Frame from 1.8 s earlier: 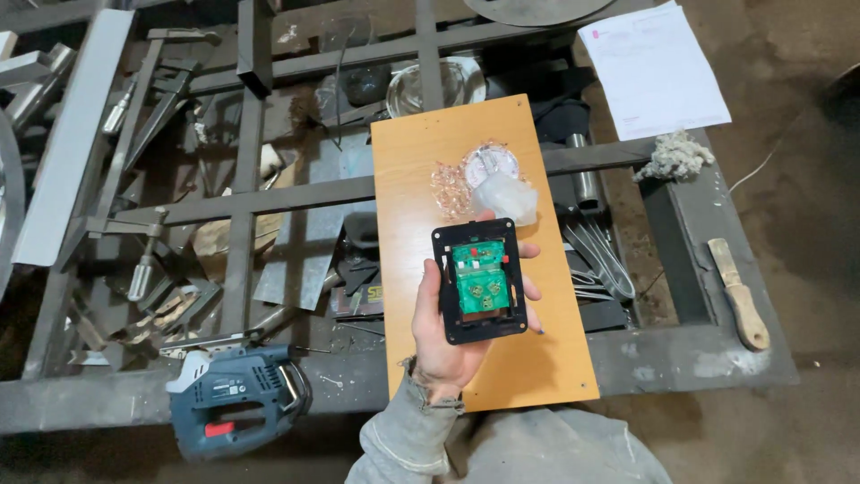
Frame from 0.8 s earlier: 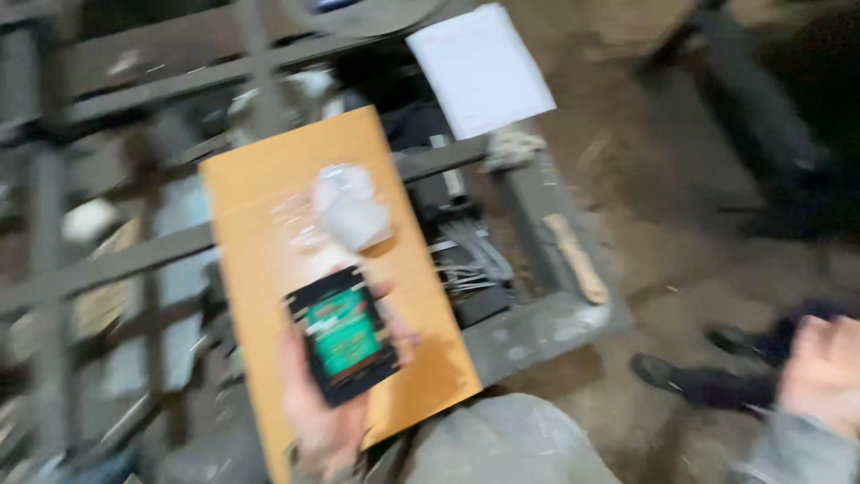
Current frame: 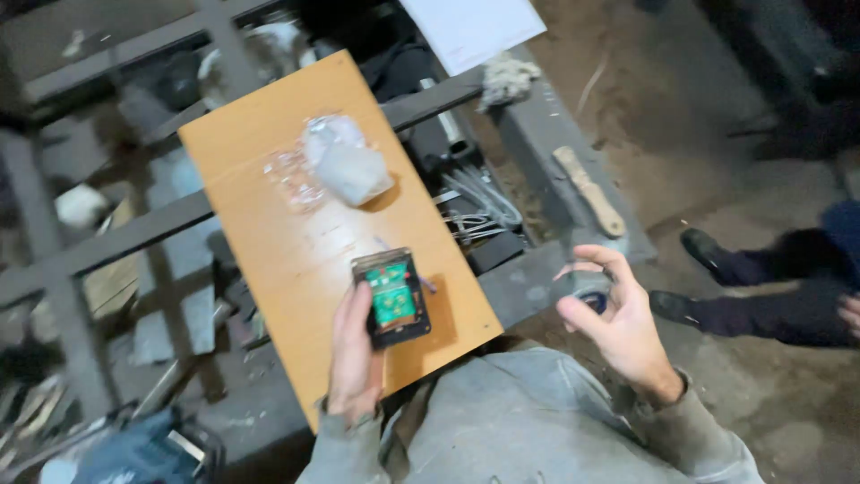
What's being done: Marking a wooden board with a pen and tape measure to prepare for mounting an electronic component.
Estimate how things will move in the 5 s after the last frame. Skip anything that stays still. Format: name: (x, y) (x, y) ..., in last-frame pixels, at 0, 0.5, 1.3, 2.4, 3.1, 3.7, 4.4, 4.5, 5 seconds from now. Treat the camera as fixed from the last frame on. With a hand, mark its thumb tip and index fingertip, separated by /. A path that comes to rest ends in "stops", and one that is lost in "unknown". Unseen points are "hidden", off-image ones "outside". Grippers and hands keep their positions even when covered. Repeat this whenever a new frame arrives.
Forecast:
black module with green circuit board: (391, 296) (304, 318) (295, 337) (326, 306) (332, 309) stops
gray tape measure: (589, 290) (398, 352) (390, 395) (437, 297) (403, 311) (398, 317) stops
left hand: (359, 286)/(382, 266) (297, 321)/(285, 306) (376, 398)/(366, 407) (331, 355)/(304, 271) (324, 351)/(308, 340) (311, 349)/(313, 354) stops
right hand: (574, 299)/(581, 256) (383, 387)/(373, 338) (388, 413)/(382, 369) (427, 305)/(434, 290) (393, 317)/(393, 301) (382, 317)/(391, 310) stops

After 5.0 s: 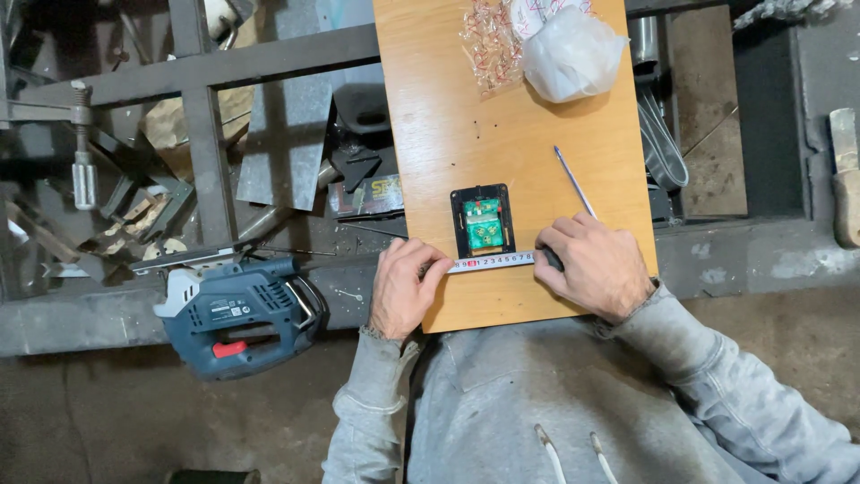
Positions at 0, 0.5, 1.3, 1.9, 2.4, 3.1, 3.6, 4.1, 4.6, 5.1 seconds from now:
black module with green circuit board: (482, 223) (482, 223) (482, 223) (482, 223) (486, 216) (466, 164) stops
gray tape measure: (552, 259) (551, 260) (549, 261) (549, 260) (633, 293) (608, 253) (604, 255) (598, 257) (596, 249) (601, 248)
blue ballpoint pen: (575, 183) (575, 183) (575, 183) (575, 183) (575, 183) (575, 183) (568, 201) (619, 270) (615, 263) (623, 264)
left hand: (448, 263)/(441, 263) (447, 263)/(440, 263) (445, 264)/(439, 265) (444, 265)/(438, 266) (473, 264)/(474, 196) (540, 305)/(524, 260) (571, 320)/(531, 258) (589, 323)/(532, 255) (586, 329)/(535, 255) (587, 316)/(546, 252)
right hand: (537, 255)/(549, 250) (537, 255)/(547, 250) (534, 257)/(546, 250) (533, 258)/(545, 251) (607, 291)/(618, 279) (580, 259)/(607, 242) (596, 193)/(576, 182) (602, 283)/(614, 254) (603, 275)/(606, 248) (620, 273)/(621, 251)

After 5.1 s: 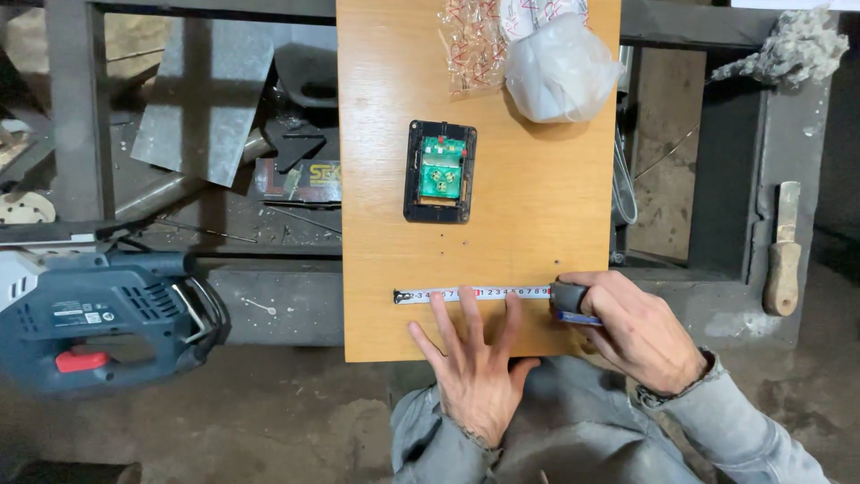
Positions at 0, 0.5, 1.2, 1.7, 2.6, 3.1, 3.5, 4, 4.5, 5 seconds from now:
blue ballpoint pen: (587, 320) (589, 313) (586, 311) (577, 293) (555, 351) (554, 343) stops
left hand: (537, 365)/(511, 293) (528, 354)/(511, 294) (525, 357)/(522, 288) (520, 348)/(524, 290) (517, 356)/(506, 292) stops
right hand: (582, 330)/(591, 309) (572, 327)/(584, 305) (576, 323)/(577, 295) (570, 313)/(583, 286) (569, 345)/(556, 317) (569, 341)/(555, 314) stops

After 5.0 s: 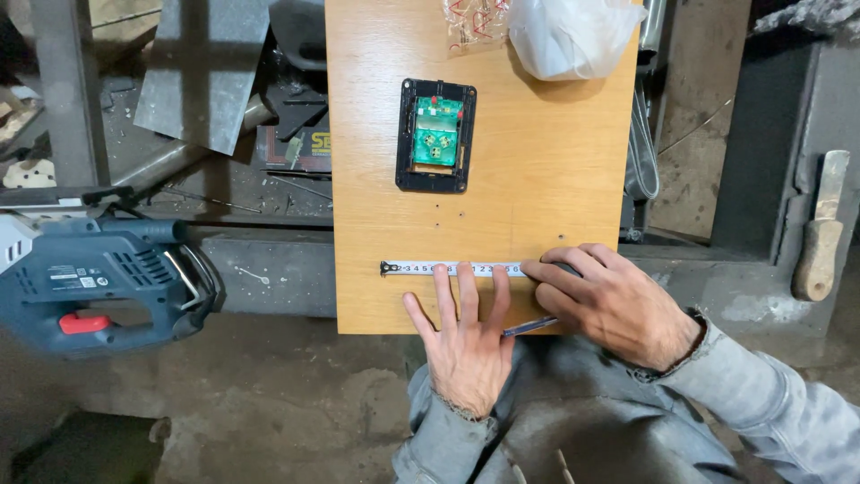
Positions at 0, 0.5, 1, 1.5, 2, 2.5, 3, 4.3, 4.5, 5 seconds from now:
gray tape measure: (562, 272) (559, 273) (561, 272) (561, 272) (560, 271) (561, 272) (558, 271) (528, 269) stops
blue ballpoint pen: (542, 321) (539, 320) (540, 320) (540, 320) (539, 320) (540, 320) (537, 320) (561, 253) (531, 265) (519, 265)
left hand: (512, 334)/(501, 269) (511, 332)/(499, 270) (507, 329)/(499, 270) (508, 329)/(500, 270) (510, 332)/(499, 270) (508, 329)/(498, 269) (509, 329)/(502, 271) (498, 324)/(504, 269) (490, 316)/(501, 270) (486, 311)/(500, 270)
right hand: (565, 318)/(548, 290) (562, 316)/(546, 287) (563, 318)/(548, 288) (569, 317)/(543, 286) (568, 318)/(541, 285) (566, 316)/(541, 285) (563, 319)/(543, 288) (527, 249)/(524, 254) (499, 269)/(497, 253) (494, 274)/(485, 258)

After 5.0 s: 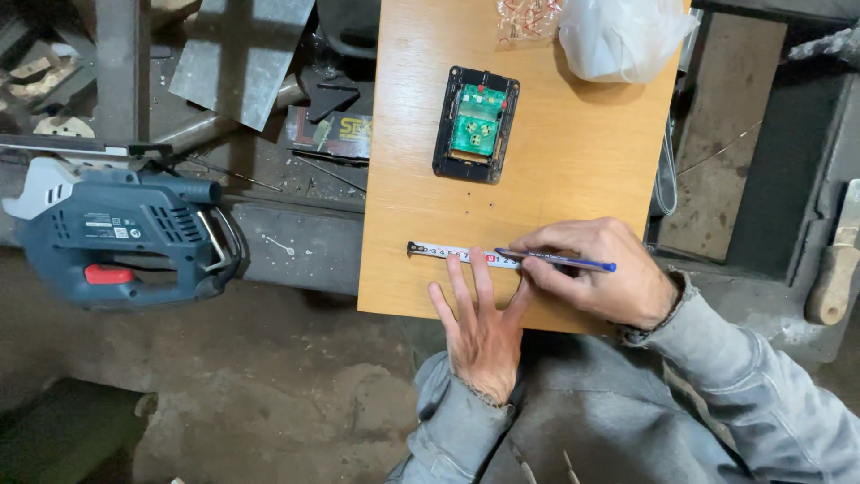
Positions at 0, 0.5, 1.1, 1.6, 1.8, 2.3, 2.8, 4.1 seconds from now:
gray tape measure: (558, 269) (557, 270) (557, 271) (556, 270) (556, 271) (557, 272) (556, 271) (579, 272)
blue ballpoint pen: (556, 259) (553, 261) (552, 262) (552, 261) (552, 263) (551, 263) (552, 262) (611, 300)
right hand: (530, 266)/(521, 250) (529, 272)/(517, 251) (530, 274)/(518, 250) (530, 274)/(519, 252) (530, 274)/(519, 252) (529, 274)/(519, 251) (528, 273)/(520, 251) (576, 327)/(572, 274)

